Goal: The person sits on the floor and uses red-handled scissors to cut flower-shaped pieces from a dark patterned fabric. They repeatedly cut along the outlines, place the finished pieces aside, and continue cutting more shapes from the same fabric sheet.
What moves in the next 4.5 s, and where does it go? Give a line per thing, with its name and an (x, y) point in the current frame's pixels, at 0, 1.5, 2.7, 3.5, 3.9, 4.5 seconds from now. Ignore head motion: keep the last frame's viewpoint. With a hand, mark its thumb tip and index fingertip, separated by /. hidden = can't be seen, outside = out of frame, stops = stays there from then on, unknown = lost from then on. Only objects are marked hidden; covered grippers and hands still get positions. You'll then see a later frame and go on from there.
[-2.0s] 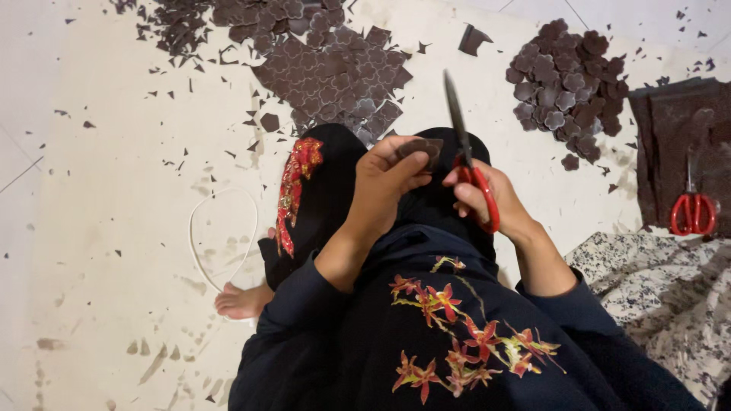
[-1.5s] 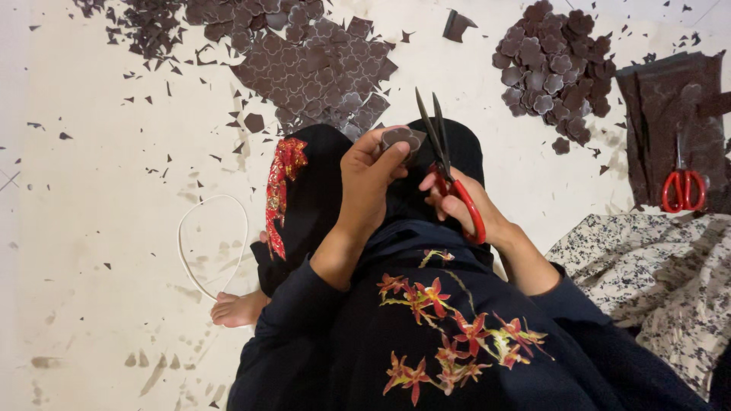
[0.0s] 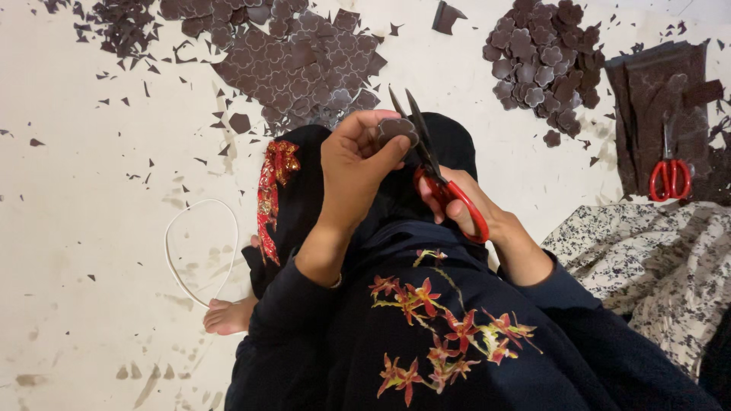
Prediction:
red-handled scissors: (435, 174) (455, 140) (450, 173) (451, 174) (448, 170) (434, 168)
left hand: (403, 139)/(397, 120) (405, 142)/(409, 133) (408, 144)/(407, 147) (406, 150)/(403, 155) (406, 138)/(401, 147) (399, 136)/(396, 144)
right hand: (463, 208)/(431, 199) (454, 169)/(432, 153) (473, 201)/(445, 197) (475, 199)/(466, 208) (473, 192)/(455, 208) (459, 174)/(446, 205)

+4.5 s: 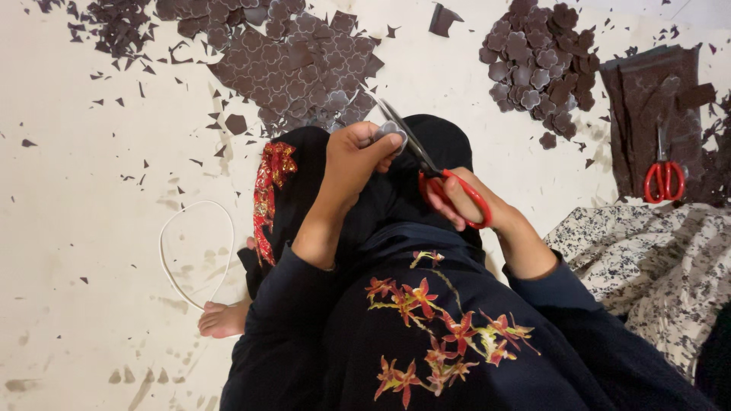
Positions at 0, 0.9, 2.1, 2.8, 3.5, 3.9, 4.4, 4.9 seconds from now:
red-handled scissors: (432, 170) (426, 150) (432, 144) stops
small brown fabric flower piece: (391, 136) (376, 112) hidden hidden hidden hidden hidden hidden
white charger with cable: (198, 269) (198, 269) (203, 280) (219, 301) (151, 280) (154, 288) stops
left hand: (396, 138)/(393, 146) (362, 122)/(370, 114) (222, 308)/(175, 294) (248, 325)/(195, 321) (169, 289)/(136, 302) (219, 130)/(188, 112) (352, 106)/(347, 96) (370, 100)/(366, 87)
right hand: (457, 176)/(443, 207) (432, 154)/(409, 178) (451, 135)/(419, 173) (447, 137)/(419, 174) (442, 139)/(417, 173) (441, 133)/(414, 170) (439, 133)/(416, 169) (435, 131)/(410, 166)

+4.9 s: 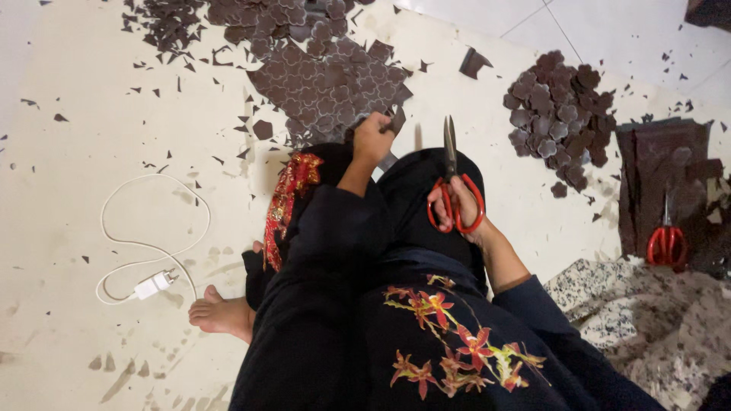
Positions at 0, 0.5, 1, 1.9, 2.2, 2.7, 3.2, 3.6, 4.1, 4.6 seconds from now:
red-handled scissors: (452, 175) (451, 205) (457, 223) (461, 219) (462, 218) (465, 218) (469, 220) (467, 225) (466, 221) (471, 217)
brown fabric strip with flower outlines: (394, 122) (423, 141) (441, 169) (439, 168) (437, 168) (424, 174) (421, 177) (429, 185) (430, 183) (437, 179)
left hand: (393, 126)/(391, 113) (410, 157)/(411, 135) (443, 184)/(435, 159) (445, 182)/(431, 156) (445, 182)/(432, 156) (443, 182)/(428, 162) (442, 181)/(436, 171) (449, 192)/(443, 194) (450, 193)/(442, 195) (440, 182)/(445, 182)
right hand: (454, 166)/(425, 195) (448, 225)/(425, 208) (464, 260)/(426, 221) (480, 252)/(454, 241) (482, 249)/(457, 243) (482, 247)/(465, 249) (491, 254)/(445, 230) (490, 260)/(443, 234) (492, 255)/(461, 247) (485, 249)/(454, 241)

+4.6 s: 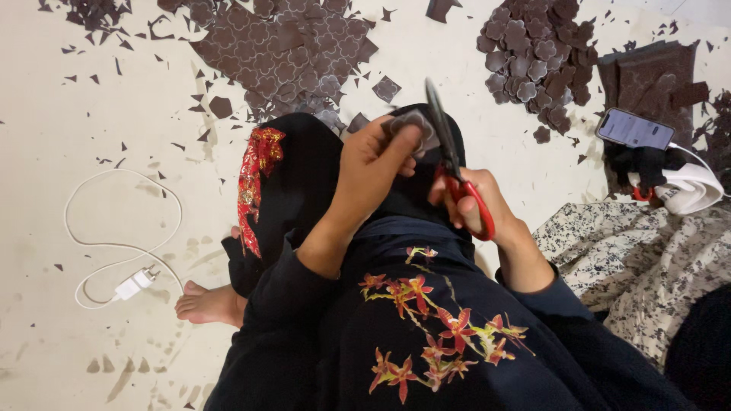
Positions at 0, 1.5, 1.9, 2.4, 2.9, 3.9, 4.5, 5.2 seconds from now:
left hand: (414, 135)/(420, 135) (417, 145)/(408, 130) (416, 140)/(408, 130) (419, 142)/(409, 133) (420, 141)/(411, 131) (423, 149)/(417, 136) (414, 140)/(413, 138) (414, 138)/(410, 141)
right hand: (470, 204)/(439, 199) (456, 210)/(423, 185) (468, 212)/(437, 198) (473, 211)/(442, 202) (467, 208)/(441, 204) (475, 215)/(442, 197) (478, 212)/(462, 202) (469, 210)/(440, 202)

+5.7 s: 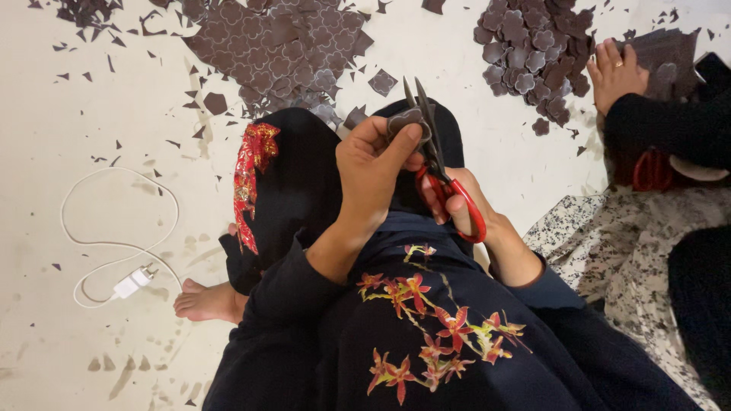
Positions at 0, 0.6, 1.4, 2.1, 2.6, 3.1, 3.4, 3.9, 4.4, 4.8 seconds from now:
red-handled scissors: (437, 167) (455, 165) (480, 126) (448, 157) (432, 167) stops
brown fabric strip with flower outlines: (409, 126) (406, 131) (427, 140) (405, 121) (399, 123) stops
left hand: (413, 128)/(412, 129) (412, 133)/(411, 130) (429, 150)/(429, 139) (408, 127)/(402, 122) (406, 129)/(397, 127) (411, 130)/(402, 127) stops
right hand: (466, 204)/(433, 198) (478, 201)/(459, 195) (442, 154)/(447, 149) (444, 185)/(420, 175) (433, 198)/(408, 180) (450, 198)/(427, 191) (449, 197)/(432, 192) (458, 201)/(447, 196) (455, 203)/(433, 194) (456, 199)/(438, 199)

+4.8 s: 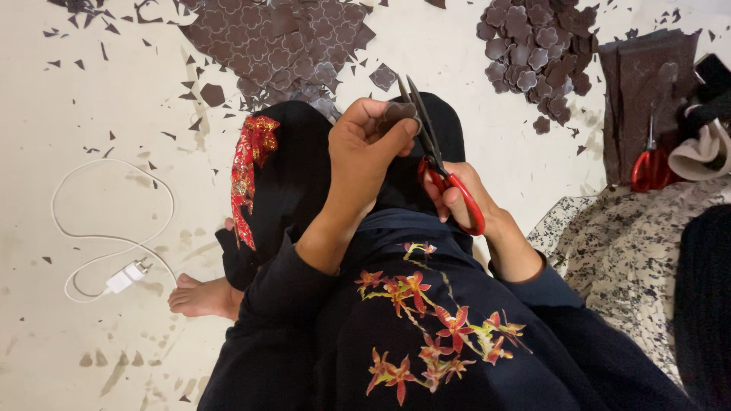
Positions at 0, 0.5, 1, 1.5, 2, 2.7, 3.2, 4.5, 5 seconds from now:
brown fabric strip with flower outlines: (399, 118) (404, 116) (388, 105) (386, 110) (392, 115) (396, 119) (394, 121) (391, 129) (389, 129)
left hand: (411, 122)/(403, 115) (395, 113)/(400, 112) (391, 112)/(386, 102) (389, 117)/(383, 105) (395, 123)/(386, 115) (401, 127)/(394, 117) (399, 132)/(394, 120) (399, 140)/(395, 129) (385, 137)/(398, 122)
right hand: (457, 194)/(438, 194) (449, 181)/(426, 182) (442, 187)/(418, 182) (438, 193)/(418, 182) (436, 202)/(407, 180) (449, 196)/(419, 192) (455, 199)/(425, 196) (462, 197)/(443, 213) (456, 193)/(428, 189)

